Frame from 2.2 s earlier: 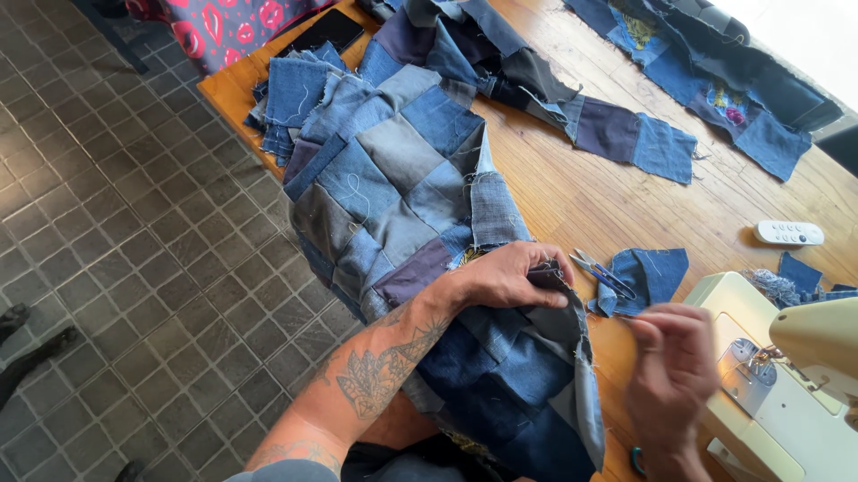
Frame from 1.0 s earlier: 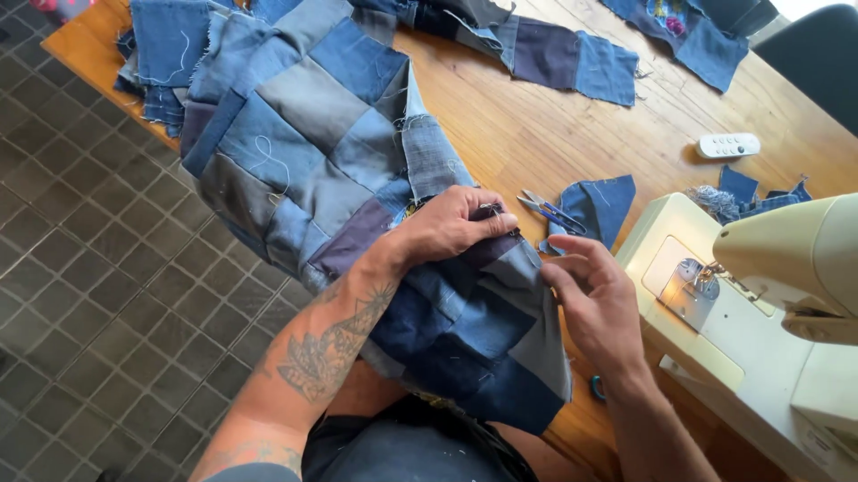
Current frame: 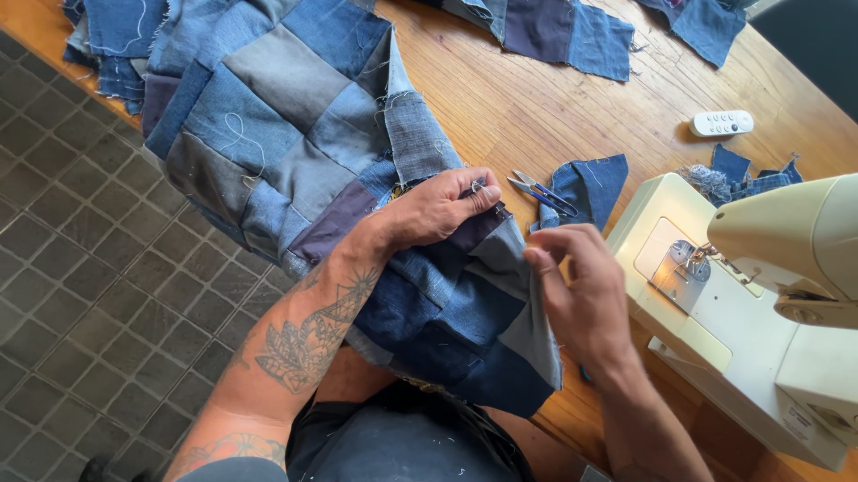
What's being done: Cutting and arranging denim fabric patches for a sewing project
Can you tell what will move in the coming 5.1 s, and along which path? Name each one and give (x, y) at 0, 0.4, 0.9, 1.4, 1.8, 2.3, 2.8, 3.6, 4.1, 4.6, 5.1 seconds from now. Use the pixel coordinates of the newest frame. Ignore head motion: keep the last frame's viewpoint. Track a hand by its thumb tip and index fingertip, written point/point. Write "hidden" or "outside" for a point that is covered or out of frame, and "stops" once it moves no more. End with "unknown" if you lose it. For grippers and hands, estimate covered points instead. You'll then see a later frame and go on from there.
denim patchwork panel: (332, 187) (332, 186) (335, 186) (334, 190) (331, 185) (330, 186) (330, 187) (370, 167) (386, 156) (384, 161) (349, 192)
left hand: (503, 193)/(491, 218) (510, 193)/(497, 209) (505, 187)/(492, 212) (497, 223)/(505, 170) (497, 216)/(503, 169) (496, 220)/(505, 164) (498, 226)/(508, 169) (482, 265)/(473, 280) (495, 285)/(482, 306) (489, 305)/(475, 315) (492, 303)/(503, 304)
right hand: (534, 245)/(536, 242) (558, 236)/(557, 243) (520, 231)/(532, 217) (540, 204)/(541, 205) (535, 195)/(532, 195) (506, 208)/(511, 199) (493, 182)/(499, 177) (515, 295)/(537, 283) (520, 297)/(519, 299) (516, 303)/(517, 295) (510, 308)/(511, 296)

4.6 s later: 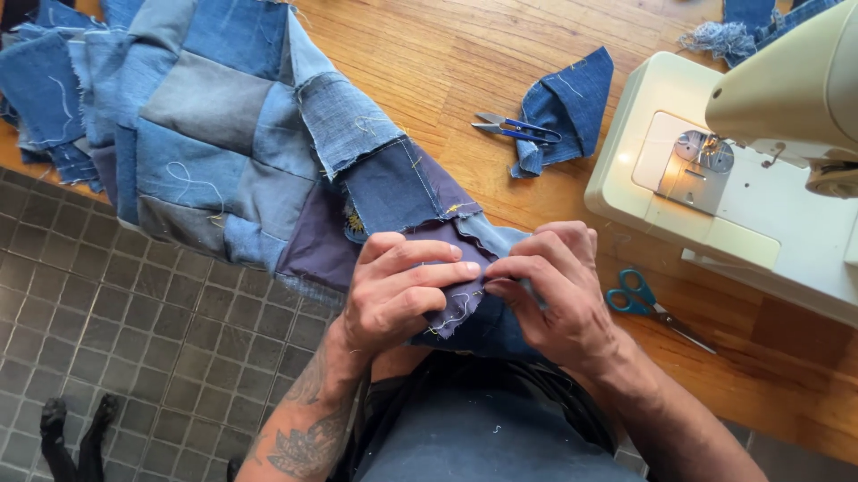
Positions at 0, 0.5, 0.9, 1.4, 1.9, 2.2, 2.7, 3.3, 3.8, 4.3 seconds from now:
denim patchwork panel: (295, 181) (276, 223) (267, 241) (259, 216) (261, 215) (260, 212) (280, 239) stops
left hand: (446, 299)/(445, 306) (450, 295)/(471, 286) (438, 308)/(463, 298) (436, 312)/(451, 313) (431, 291)/(434, 312) (436, 292)/(445, 294) (408, 293)/(416, 308) (405, 283)/(414, 309) (410, 290)/(418, 310) (412, 289)/(420, 309)
right hand: (489, 279)/(490, 269) (485, 285)/(484, 271) (474, 290)/(485, 289) (489, 279)/(497, 275) (473, 289)/(476, 281) (472, 291)/(476, 282) (461, 294)/(474, 289) (514, 262)/(518, 259) (480, 281)/(485, 281) (481, 280)/(486, 277)

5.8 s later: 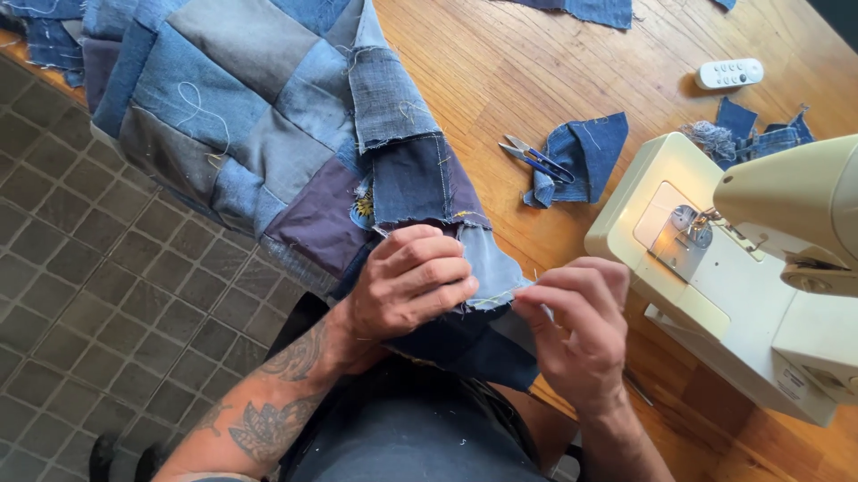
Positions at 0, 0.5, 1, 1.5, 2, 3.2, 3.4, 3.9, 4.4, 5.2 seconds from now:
denim patchwork panel: (308, 174) (306, 173) (314, 159) (318, 155) (329, 153) stops
left hand: (468, 283)/(477, 283) (458, 284)/(469, 285) (476, 306)/(487, 289) (481, 297)/(483, 302) (483, 298)/(476, 302) (475, 300)/(461, 308) (472, 296)/(457, 307) (480, 299)/(464, 305) stops
right hand: (516, 300)/(519, 291) (552, 288)/(545, 293) (567, 320)/(564, 329) (532, 322)/(540, 317) (516, 369)/(522, 365) (494, 310)/(492, 300) (488, 307)/(483, 306) (484, 307)/(487, 297) (495, 310)/(498, 288) (505, 301)/(505, 295)

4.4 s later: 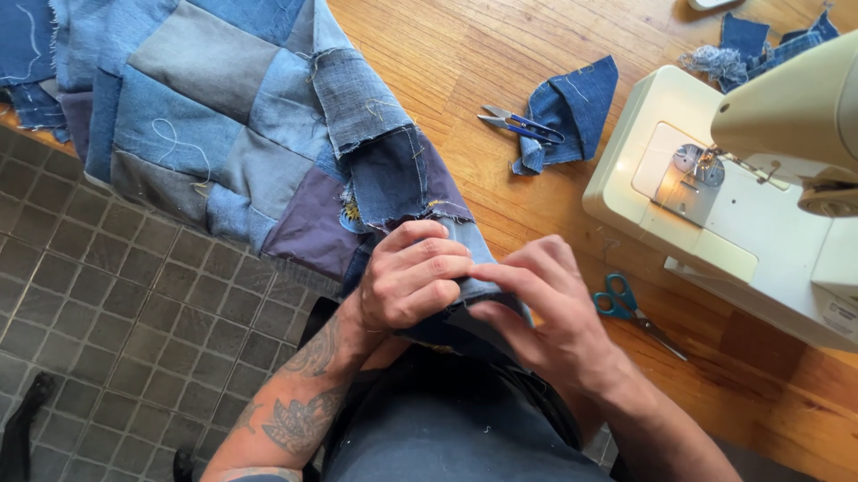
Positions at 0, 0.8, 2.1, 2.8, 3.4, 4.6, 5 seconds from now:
denim patchwork panel: (288, 163) (287, 167) (303, 158) (306, 155) (300, 160) stops
blue thread snips: (521, 126) (521, 126) (521, 126) (525, 216) (517, 277) (518, 281) (522, 285)
left hand: (458, 289)/(453, 294) (460, 291)/(450, 297) (489, 274)/(474, 276) (486, 274)/(472, 288) (488, 274)/(478, 283) (491, 279)/(480, 275) (489, 269)/(475, 277)
right hand: (481, 296)/(481, 274) (494, 285)/(492, 279) (583, 242)/(559, 225) (538, 223)/(527, 190) (522, 278)/(524, 269) (530, 284)/(527, 268) (534, 290)/(532, 271)

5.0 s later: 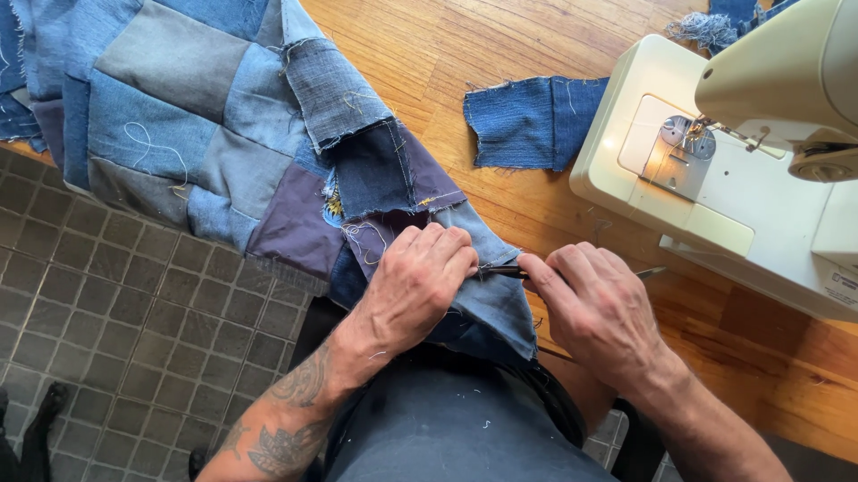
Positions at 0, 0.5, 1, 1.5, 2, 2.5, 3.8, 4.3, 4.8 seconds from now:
denim patchwork panel: (275, 161) (275, 163) (278, 162) (279, 161) (284, 158) (297, 158) (282, 148) (285, 134) (285, 134)
small two-piece denim patch: (534, 123) (534, 123) (534, 123) (534, 123) (534, 123) (534, 123) (579, 67) (474, 118) (480, 106)
blue thread snips: (511, 272) (509, 273) (509, 272) (702, 298) (717, 317) stops
left hand: (479, 257)/(466, 266) (476, 260)/(467, 269) (486, 265)/(470, 264) (434, 251)/(421, 222) (415, 202)/(425, 200) (502, 34)/(518, 7) (494, 194)/(471, 84) (464, 89)/(469, 87) (493, 75)/(486, 62)
right hand: (526, 276)/(523, 257) (521, 281)/(518, 257) (528, 276)/(520, 260) (704, 313)/(722, 298) (506, 367)/(512, 363) (530, 325)/(529, 316) (591, 76)/(593, 83) (497, 193)/(508, 148) (489, 197)/(517, 179)

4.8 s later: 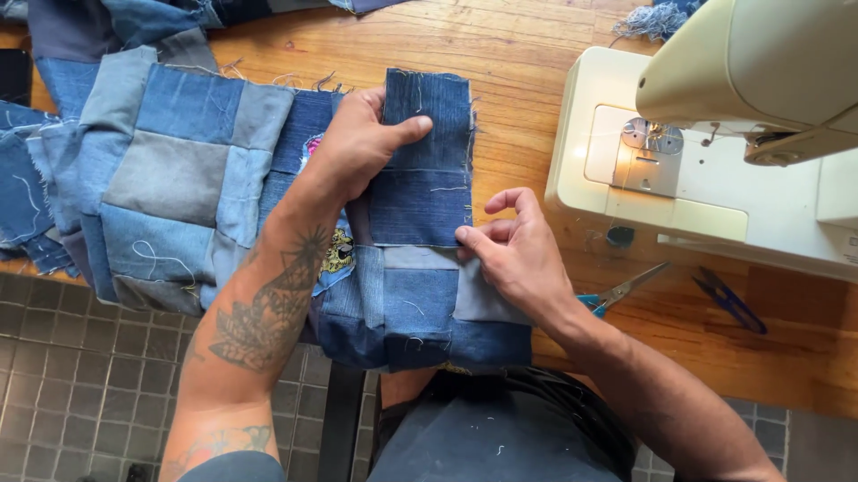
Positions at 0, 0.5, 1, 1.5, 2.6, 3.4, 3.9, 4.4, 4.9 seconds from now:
small two-piece denim patch: (422, 161) (460, 234) (512, 294) (527, 308) (468, 293) (471, 290) (480, 287) stops
left hand: (438, 122)/(429, 112) (447, 196)/(443, 182) (533, 320)/(505, 275) (543, 336)/(516, 282) (466, 268)/(432, 237) (475, 261)/(444, 225) (480, 256)/(461, 232) (475, 250)/(457, 224) (474, 246)/(455, 225)
right hand: (460, 235)/(484, 211) (503, 278)/(510, 257) (563, 334)/(588, 297) (640, 305)/(632, 308) (575, 335)/(565, 354) (558, 321)/(555, 336) (540, 316)/(542, 312) (603, 303)/(596, 312) (545, 325)/(541, 317)

